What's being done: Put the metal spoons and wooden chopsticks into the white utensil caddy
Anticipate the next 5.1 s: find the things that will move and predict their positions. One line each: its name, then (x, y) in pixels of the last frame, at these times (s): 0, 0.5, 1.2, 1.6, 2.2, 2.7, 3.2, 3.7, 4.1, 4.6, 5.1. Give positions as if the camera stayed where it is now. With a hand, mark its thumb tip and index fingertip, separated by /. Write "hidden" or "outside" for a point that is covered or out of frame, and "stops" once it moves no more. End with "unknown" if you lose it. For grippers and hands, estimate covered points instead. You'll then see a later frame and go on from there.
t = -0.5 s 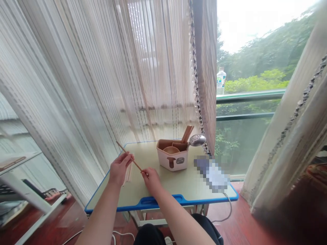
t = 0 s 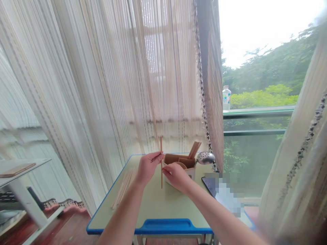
dark brown wooden chopstick: (161, 163) (189, 135) (185, 128) (187, 135) (192, 144) (193, 150) hidden hidden hidden hidden hidden
white and brown utensil caddy: (182, 169) (182, 169) (182, 169) (182, 169) (182, 169) (182, 169) (182, 169) (181, 175) (178, 179) stops
left hand: (164, 156)/(164, 153) (193, 129)/(191, 126) (189, 123)/(188, 122) (190, 131)/(189, 128) (193, 146)/(194, 145) (191, 155)/(193, 155) (173, 153)/(172, 151) (161, 166)/(166, 165) (158, 172)/(164, 176) (141, 173)/(145, 174) (121, 187)/(127, 186)
right hand: (164, 170)/(163, 175) (189, 142)/(189, 144) (185, 134)/(186, 136) (195, 137)/(197, 139) (195, 132)/(192, 132) (194, 139)/(191, 139) (212, 136)/(208, 138) unknown

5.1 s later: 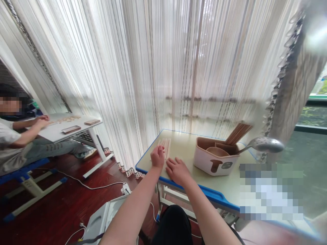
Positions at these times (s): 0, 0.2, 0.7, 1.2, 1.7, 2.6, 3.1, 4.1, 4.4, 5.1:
pale wooden chopstick: (169, 150) (169, 150) (173, 156) (175, 151) (170, 154) (178, 151) (177, 152) (214, 132) (214, 131) (211, 141)
left hand: (161, 146)/(165, 148) (160, 147)/(164, 149) (162, 147)/(166, 150) (166, 146)/(165, 143) (165, 147)/(165, 147) (170, 148)/(172, 153) (170, 143)/(174, 142) (211, 111)/(210, 111) (216, 116)/(214, 116) (214, 132)/(210, 132)
right hand: (168, 167)/(167, 160) (171, 167)/(170, 165) (179, 164)/(178, 164) (187, 163)/(183, 159) (182, 164)/(179, 167) (183, 162)/(181, 163) (184, 162)/(182, 165) (218, 136)/(215, 137) (215, 140)/(213, 139) (220, 141)/(218, 142)

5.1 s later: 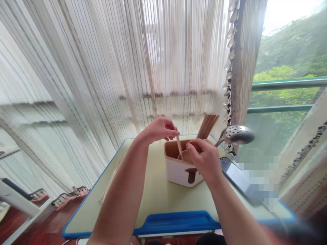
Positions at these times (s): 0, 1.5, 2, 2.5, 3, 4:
pale wooden chopstick: hidden hidden hidden (131, 163) (133, 160) (132, 154)
left hand: (180, 134)/(176, 134) (174, 153)/(171, 151) (138, 152)/(136, 143) (132, 167)/(132, 167) (132, 165)/(133, 165) (127, 165)/(128, 163)
right hand: (189, 144)/(188, 146) (190, 144)/(187, 147) (162, 187)/(155, 184) (148, 198)/(146, 196) (152, 194)/(147, 191) (153, 188)/(152, 184)

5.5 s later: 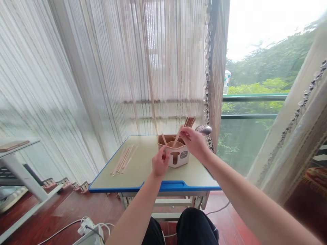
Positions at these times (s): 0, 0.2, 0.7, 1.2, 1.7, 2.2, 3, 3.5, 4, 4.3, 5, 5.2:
pale wooden chopstick: (176, 140) (172, 140) (166, 140) (167, 140) (167, 139) (167, 139) (167, 139) (167, 139) (167, 139) (167, 139) hidden hidden
pale wooden chopstick: hidden hidden hidden hidden hidden (130, 155) (138, 158) (146, 154) (146, 150) (182, 119) (173, 136) (171, 138)
left hand: (168, 152)/(167, 146) (171, 155)/(167, 146) (172, 155)/(163, 144) (168, 154)/(163, 144) (148, 150)/(141, 142) (127, 158)/(124, 152) (135, 163)/(133, 163) (139, 161)/(141, 160) (143, 158)/(146, 157) (156, 144)/(159, 142) (168, 130)/(167, 132) (169, 131)/(167, 135)
right hand: (181, 133)/(179, 133) (174, 135)/(172, 135) (169, 141)/(166, 143) (170, 142)/(166, 139) (170, 146)/(164, 141) (144, 160)/(139, 155) (148, 162)/(144, 160) (148, 154)/(146, 156) (149, 151)/(146, 152) (180, 126)/(176, 126) (175, 138)/(173, 140) (175, 142)/(171, 144)

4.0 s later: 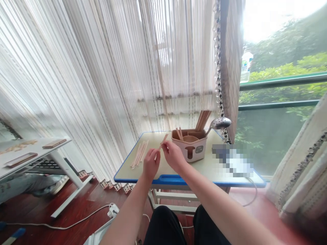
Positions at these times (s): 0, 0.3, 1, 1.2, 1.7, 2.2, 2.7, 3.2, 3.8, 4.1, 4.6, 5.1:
pale wooden chopstick: (161, 146) (196, 112) (187, 131) (185, 134) (185, 133) (182, 133) (180, 134) (183, 133) stops
pale wooden chopstick: hidden hidden hidden hidden hidden hidden hidden hidden (142, 151) (142, 151) (146, 152) (158, 144)
left hand: (159, 153)/(161, 153) (171, 140)/(173, 138) (182, 125)/(181, 128) (183, 126)/(180, 131) (182, 119)/(181, 128) (182, 126)/(179, 125) (181, 128)/(178, 130) (180, 129)/(175, 128) (141, 153)/(141, 150) (142, 156)/(141, 157) (144, 155)/(144, 157) (152, 156)/(152, 152)
right hand: (163, 146)/(161, 148) (195, 119)/(190, 120) (189, 133)/(187, 135) (189, 137)/(186, 139) (188, 139)/(185, 139) (188, 138)/(184, 138) (185, 137)/(181, 137) (184, 139)/(183, 135) (158, 155)/(153, 150) (156, 154)/(152, 153) (156, 153)/(155, 154) (158, 145)/(157, 145)

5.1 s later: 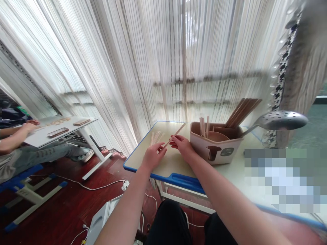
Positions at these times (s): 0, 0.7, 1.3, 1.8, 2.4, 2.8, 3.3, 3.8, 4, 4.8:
pale wooden chopstick: (172, 137) (169, 121) (198, 105) (199, 116) (198, 117) (196, 121) (193, 121) (187, 114) (187, 112) (184, 108)
left hand: (164, 149)/(165, 145) (169, 132)/(170, 133) (195, 117)/(194, 119) (196, 121)/(196, 120) (196, 122)/(196, 122) (196, 121)/(196, 121) (194, 120)/(194, 120) (185, 112)/(184, 111) (177, 110)/(176, 110) (171, 114)/(171, 113)
right hand: (172, 137)/(171, 138) (187, 129)/(180, 124) (199, 94)/(202, 86) (199, 100)/(197, 101) (199, 99)/(199, 90) (196, 105)/(193, 104) (195, 110)/(191, 108) (197, 100)/(194, 101) (196, 101)/(193, 102) (205, 94)/(199, 99)

